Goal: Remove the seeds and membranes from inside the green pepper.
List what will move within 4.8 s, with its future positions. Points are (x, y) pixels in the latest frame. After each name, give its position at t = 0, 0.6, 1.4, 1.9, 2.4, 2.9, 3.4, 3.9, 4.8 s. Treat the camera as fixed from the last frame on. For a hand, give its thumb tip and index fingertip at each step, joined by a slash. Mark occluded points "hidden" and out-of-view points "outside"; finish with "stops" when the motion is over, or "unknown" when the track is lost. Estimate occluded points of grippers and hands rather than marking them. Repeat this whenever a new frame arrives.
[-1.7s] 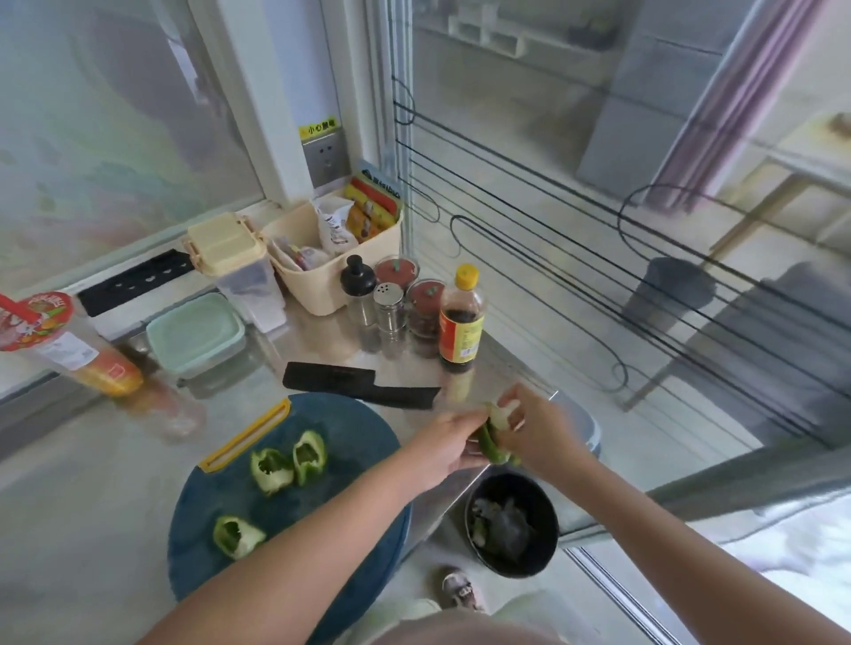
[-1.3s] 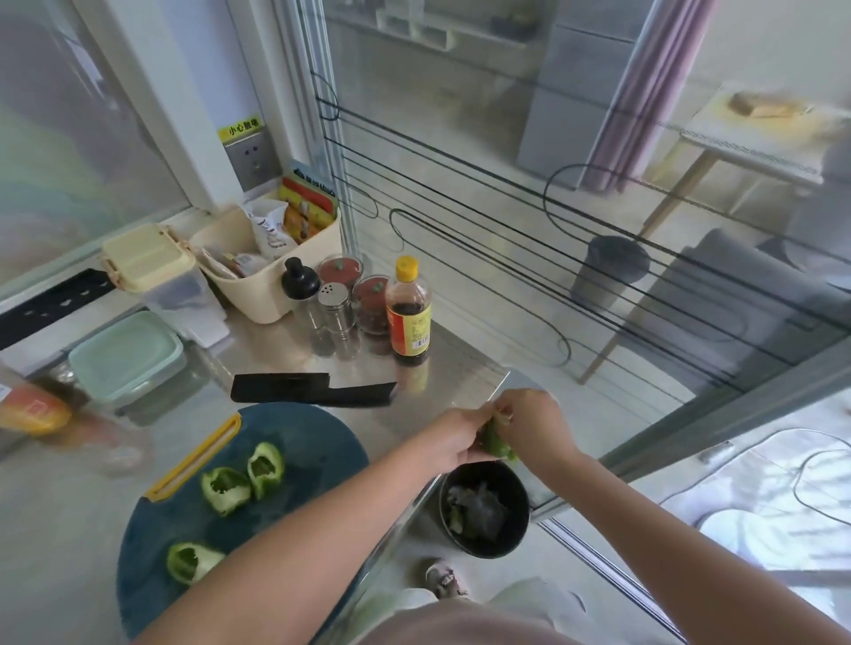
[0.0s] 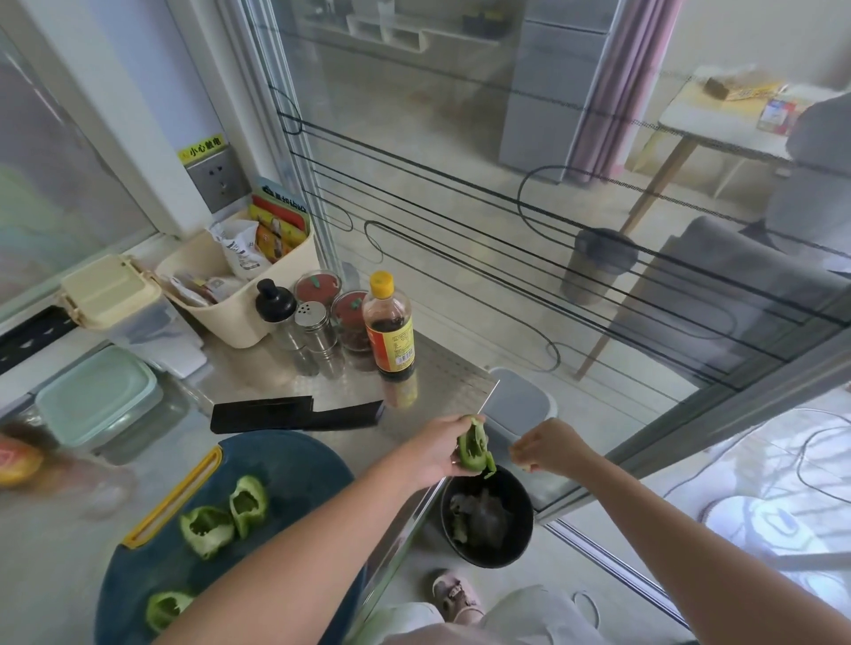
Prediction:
left hand: (469, 425)/(487, 424) (470, 429)/(483, 429) (466, 431)/(485, 433) (468, 435)/(485, 429) (475, 439)/(489, 426) (458, 435)/(472, 436) (459, 433)/(470, 431) (466, 425)/(478, 413) (477, 430)/(485, 410)
right hand: (521, 458)/(517, 456) (499, 436)/(501, 448) (483, 435)/(474, 433) (469, 431)/(463, 430) (482, 436)/(470, 432) (498, 454)/(495, 447) (498, 442)/(489, 445) (471, 422)/(471, 432) (480, 436)/(474, 434)

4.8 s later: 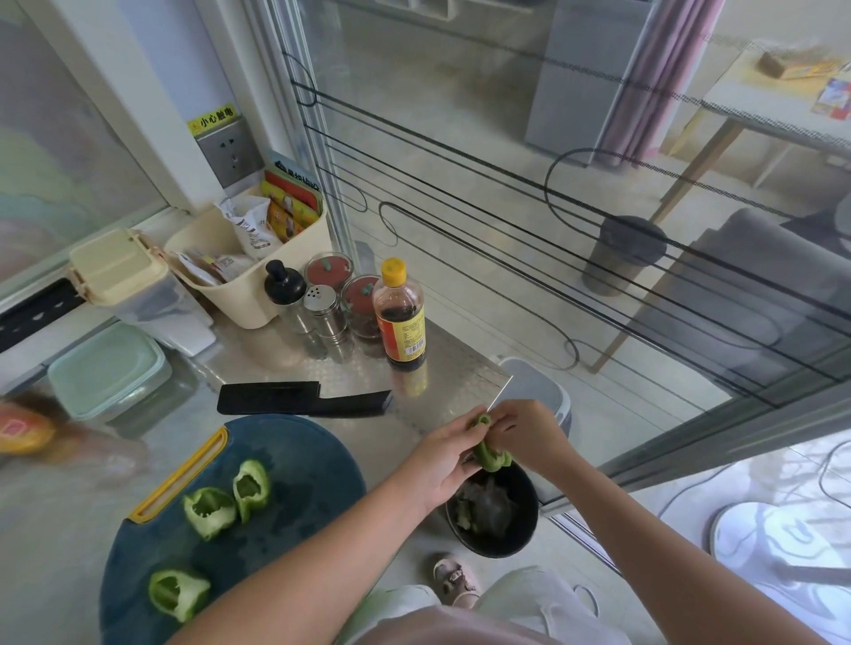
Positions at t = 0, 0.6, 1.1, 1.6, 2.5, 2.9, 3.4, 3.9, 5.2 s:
green pepper piece: (491, 450) (485, 457) (486, 454) (482, 453) (465, 441) (477, 442) (480, 443) (476, 441) (484, 439)
left hand: (487, 430)/(496, 409) (481, 431)/(495, 411) (481, 434)/(493, 418) (469, 439)/(484, 422) (461, 445)/(473, 409) (479, 455)/(493, 411) (477, 455)/(484, 415) (473, 448)/(489, 416) (481, 439)/(494, 422)
right hand: (489, 435)/(483, 432) (483, 435)/(480, 433) (492, 433)/(485, 445) (495, 441)/(494, 439) (515, 439)/(495, 438) (477, 449)/(484, 455) (481, 451)/(472, 442) (485, 448)/(484, 443) (511, 437)/(507, 437)

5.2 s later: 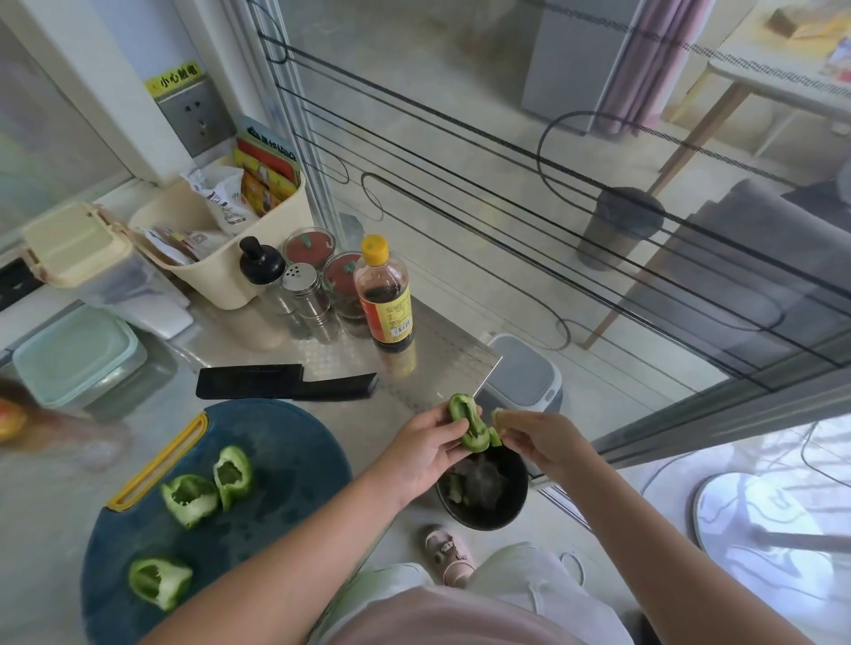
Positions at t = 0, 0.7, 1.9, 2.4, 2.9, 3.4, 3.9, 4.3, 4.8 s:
green pepper piece: (471, 424) (468, 445) (400, 442) (380, 442) (359, 456) (341, 456) (363, 448) (368, 449) (195, 468)
left hand: (468, 424)/(481, 406) (464, 441)/(475, 438) (396, 438)/(407, 423) (374, 441)/(384, 427) (355, 458)/(368, 444) (336, 461)/(347, 442) (357, 468)/(367, 438) (364, 467)/(373, 440) (186, 467)/(196, 451)
right hand: (499, 420)/(495, 420) (507, 447)/(499, 445) (488, 425)/(474, 431) (463, 409)/(452, 415) (479, 447)/(467, 453) (370, 499)/(368, 460) (465, 481)/(469, 475) (500, 449)/(499, 446) (325, 435)/(330, 433)

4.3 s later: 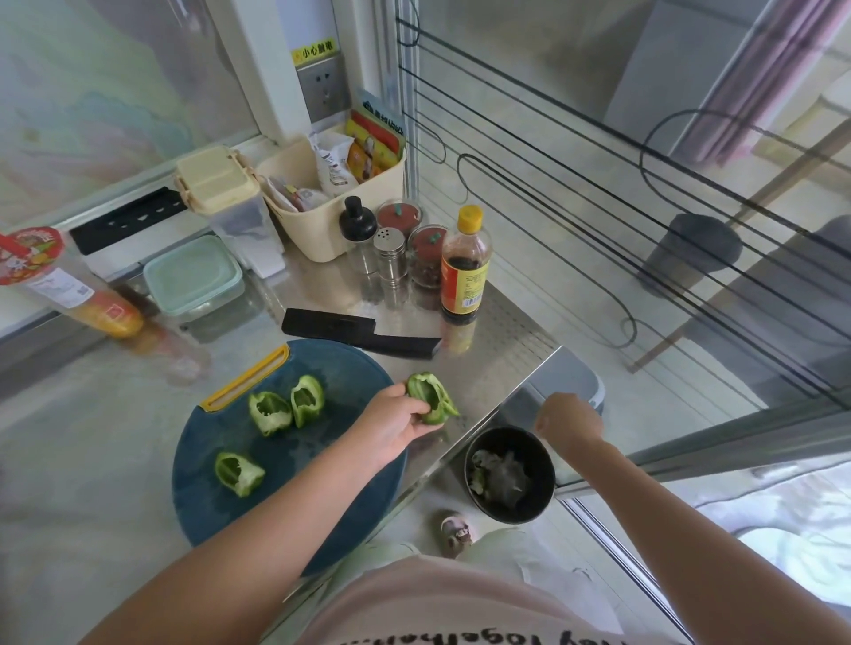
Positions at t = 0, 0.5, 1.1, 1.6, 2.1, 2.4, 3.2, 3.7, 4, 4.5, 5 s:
green pepper piece: (431, 399) (289, 381) (223, 406) (222, 410) stops
green pepper piece: (270, 412) (270, 412) (270, 412) (274, 416) (352, 340) (440, 357) (534, 395) (519, 403) (532, 395) (528, 397) (525, 405)
left hand: (426, 413)/(437, 392) (280, 379)/(290, 367) (206, 408)/(198, 387) (273, 406)/(266, 384) (360, 347)/(355, 347) (436, 353)/(449, 358) (524, 375)/(544, 389) (516, 384)/(533, 396) (523, 379)/(544, 377) (520, 384)/(541, 383) (517, 393)/(536, 386)
right hand: (549, 428)/(548, 426) (399, 376)/(402, 376) (362, 392)/(341, 385) (365, 396)/(348, 388) (355, 344)/(373, 344) (438, 331)/(430, 333) (534, 379)/(536, 382) (537, 396)/(529, 399) (536, 370)/(523, 363) (555, 383)/(550, 377) (555, 419)/(545, 421)

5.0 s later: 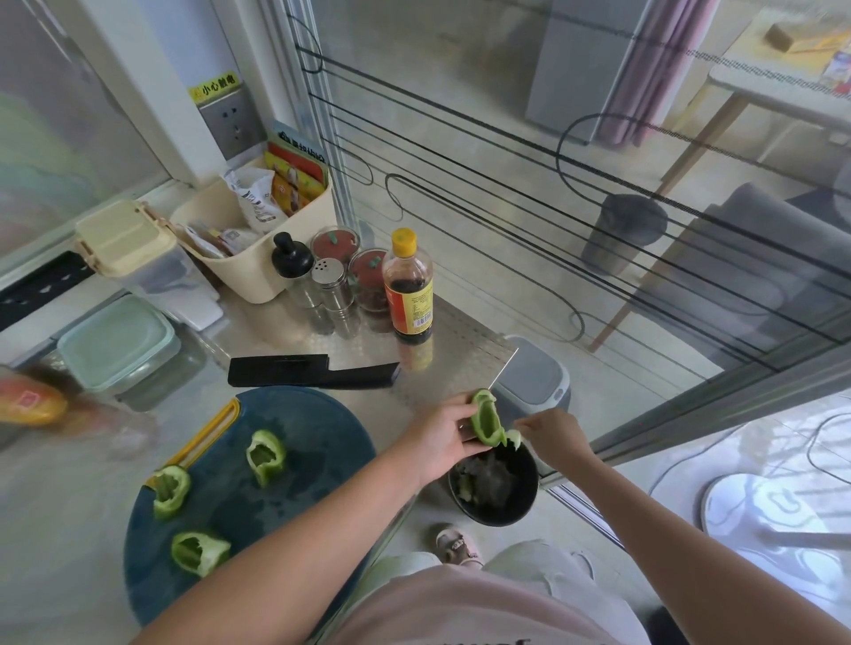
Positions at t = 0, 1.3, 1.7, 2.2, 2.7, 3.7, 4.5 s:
green pepper piece: (489, 419) (499, 409) (497, 419) (477, 403) (390, 378) (215, 461) (215, 461)
green pepper piece: (199, 552) (199, 552) (199, 552) (199, 552) (199, 552) (199, 552) (241, 513)
left hand: (480, 409)/(496, 399) (495, 407)/(505, 379) (495, 432)/(500, 385) (475, 407)/(474, 378) (376, 376)/(381, 358) (174, 482)/(167, 469) (229, 516)/(235, 513)
right hand: (523, 424)/(513, 427) (511, 395)/(507, 395) (530, 433)/(526, 438) (511, 422)/(491, 412) (445, 406)/(440, 401) (318, 445)/(306, 438) (308, 457)/(301, 461)

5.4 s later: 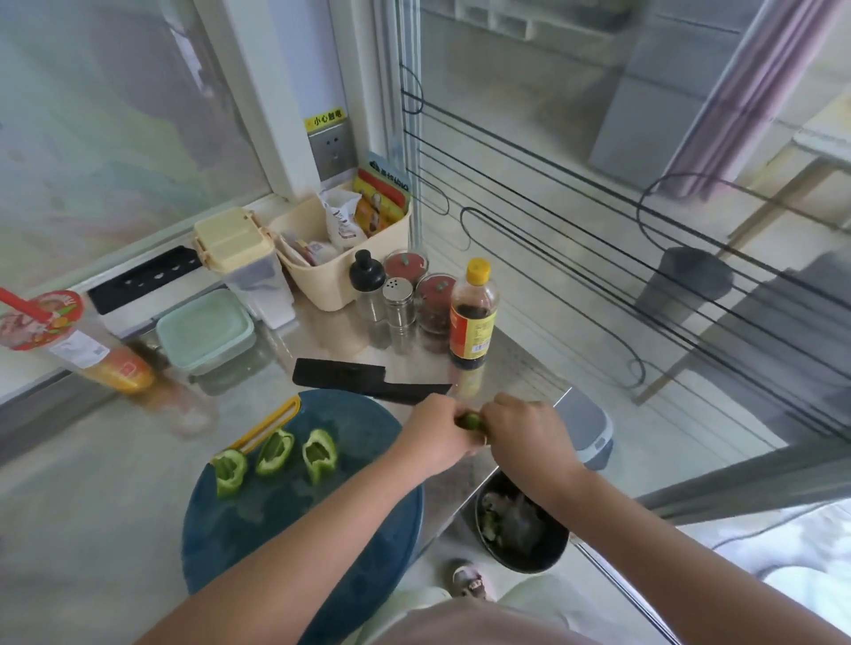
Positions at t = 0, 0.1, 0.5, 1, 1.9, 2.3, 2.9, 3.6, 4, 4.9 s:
green pepper piece: (471, 422) (485, 414) (535, 408) (574, 449) (543, 445) (544, 454) (541, 457) (567, 455) (560, 448) (547, 453)
left hand: (478, 441)/(476, 451) (493, 434)/(497, 439) (544, 427)/(559, 415) (591, 473)/(589, 444) (566, 470)/(552, 431) (563, 487)/(554, 440) (552, 485)/(552, 450) (598, 487)/(575, 449) (574, 482)/(569, 437) (556, 475)/(560, 448)
right hand: (504, 434)/(494, 433) (527, 465)/(515, 447) (557, 399)/(553, 395) (581, 519)/(590, 491) (575, 453)/(571, 451) (588, 471)/(573, 462) (602, 458)/(580, 454) (574, 439)/(567, 439) (583, 445)/(580, 443) (585, 447)/(576, 446)

